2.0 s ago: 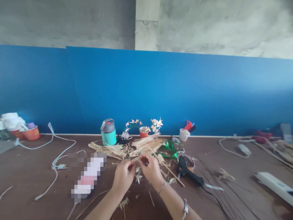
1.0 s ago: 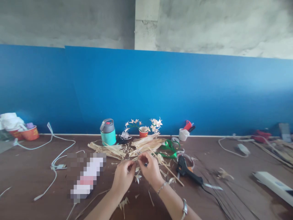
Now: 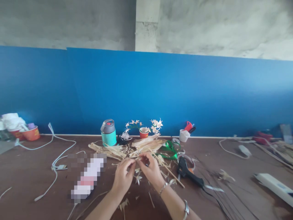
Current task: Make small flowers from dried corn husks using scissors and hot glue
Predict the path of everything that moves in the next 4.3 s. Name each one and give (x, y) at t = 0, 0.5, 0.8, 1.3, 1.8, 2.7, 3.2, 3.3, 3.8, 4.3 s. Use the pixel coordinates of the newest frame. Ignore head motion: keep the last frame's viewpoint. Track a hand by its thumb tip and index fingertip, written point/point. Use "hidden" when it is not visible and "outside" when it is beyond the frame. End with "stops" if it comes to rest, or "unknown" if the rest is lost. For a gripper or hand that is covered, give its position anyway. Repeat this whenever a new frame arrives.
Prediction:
small star-shaped corn husk flower: (138, 178) (138, 178) (138, 178) (138, 178) (138, 178) (138, 178) (139, 184) (139, 184) (138, 191) (138, 191)
right hand: (139, 161)/(139, 158) (141, 162)/(138, 156) (142, 162)/(138, 157) (142, 162)/(139, 159) (141, 162)/(140, 162) (142, 161)/(140, 159) (138, 170)/(136, 171) (139, 169)/(137, 171) (143, 159)/(140, 159) (144, 160)/(140, 162)

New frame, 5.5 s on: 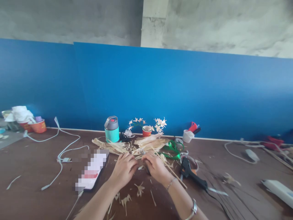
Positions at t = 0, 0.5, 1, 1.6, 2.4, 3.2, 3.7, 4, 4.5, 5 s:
left hand: (138, 164)/(138, 167) (138, 164)/(138, 168) (140, 161)/(140, 166) (139, 162)/(139, 169) (140, 163)/(142, 166) (141, 163)/(141, 159) (138, 163)/(139, 165) (138, 160)/(138, 162) stops
right hand: (147, 161)/(142, 162) (148, 161)/(142, 157) (140, 162)/(141, 161) (142, 162)/(143, 164) (142, 161)/(143, 165) (142, 161)/(144, 165) (141, 162)/(142, 164) (143, 162)/(140, 156) (145, 159)/(143, 161) (142, 163)/(139, 165)

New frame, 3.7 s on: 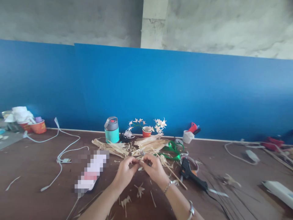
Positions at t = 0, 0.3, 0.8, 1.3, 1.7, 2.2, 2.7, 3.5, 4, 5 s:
small folded corn husk piece: (140, 161) (139, 158) (139, 158) (138, 159) (138, 158) (142, 166) (143, 167) (141, 162) stops
right hand: (141, 163)/(142, 165) (143, 163)/(140, 157) (145, 160)/(143, 162) (142, 163)/(139, 165) (143, 165)/(140, 163) (143, 157)/(144, 165) stops

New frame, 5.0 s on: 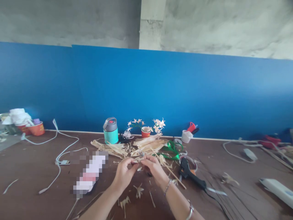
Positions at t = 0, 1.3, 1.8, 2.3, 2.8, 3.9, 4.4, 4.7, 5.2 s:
small folded corn husk piece: (139, 161) (137, 161) (137, 159) (135, 156) (135, 157) (137, 161) stops
left hand: (139, 162)/(138, 166) (139, 163)/(138, 166) (138, 160)/(139, 163) (136, 159)/(137, 160) (132, 156)/(134, 157) (136, 160)/(136, 162) (136, 161)/(136, 162) (137, 161)/(138, 163) (138, 160)/(138, 165)
right hand: (141, 161)/(143, 165) (173, 160)/(170, 160) unknown

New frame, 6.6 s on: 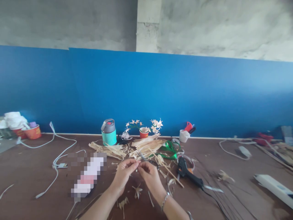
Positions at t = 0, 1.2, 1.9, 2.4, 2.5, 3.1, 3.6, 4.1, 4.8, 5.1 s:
black hot glue gun: (187, 172) (187, 172) (187, 172) (187, 172) (187, 172) (187, 172) (183, 169) (183, 159) (148, 170) (149, 170)
small folded corn husk piece: (138, 160) (138, 160) (136, 159) (133, 155) (134, 156) (135, 159) stops
left hand: (139, 163)/(139, 163) (139, 165)/(141, 167) (134, 160)/(134, 162) (135, 161)/(134, 165) (135, 161)/(134, 165) (136, 161)/(133, 164) (137, 161)/(136, 164) stops
right hand: (137, 167)/(137, 168) (144, 161)/(144, 166) (146, 159)/(144, 162) (138, 167)/(136, 171) (139, 166)/(137, 171) (144, 161)/(142, 166) (190, 171)/(190, 163) (185, 164)/(185, 159) (148, 172)/(147, 175) (147, 171)/(146, 173)

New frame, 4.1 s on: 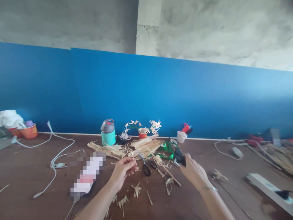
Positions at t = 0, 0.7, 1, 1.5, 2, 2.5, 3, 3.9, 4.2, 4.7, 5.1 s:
black hot glue gun: (180, 158) (147, 169) (148, 169) (149, 168) (152, 165) (152, 166) (149, 169) stops
small folded corn husk piece: (135, 159) (134, 160) (135, 160) (133, 156) (131, 153) (134, 158) stops
right hand: (182, 164)/(182, 159) (146, 172)/(146, 174) (146, 171)/(145, 172) (146, 170)/(146, 172) (149, 167)/(148, 168) (149, 167)/(147, 167) (146, 172)/(147, 175) (147, 173)/(148, 176) (147, 173)/(147, 175) (147, 173)/(148, 176) (148, 174)/(149, 178)

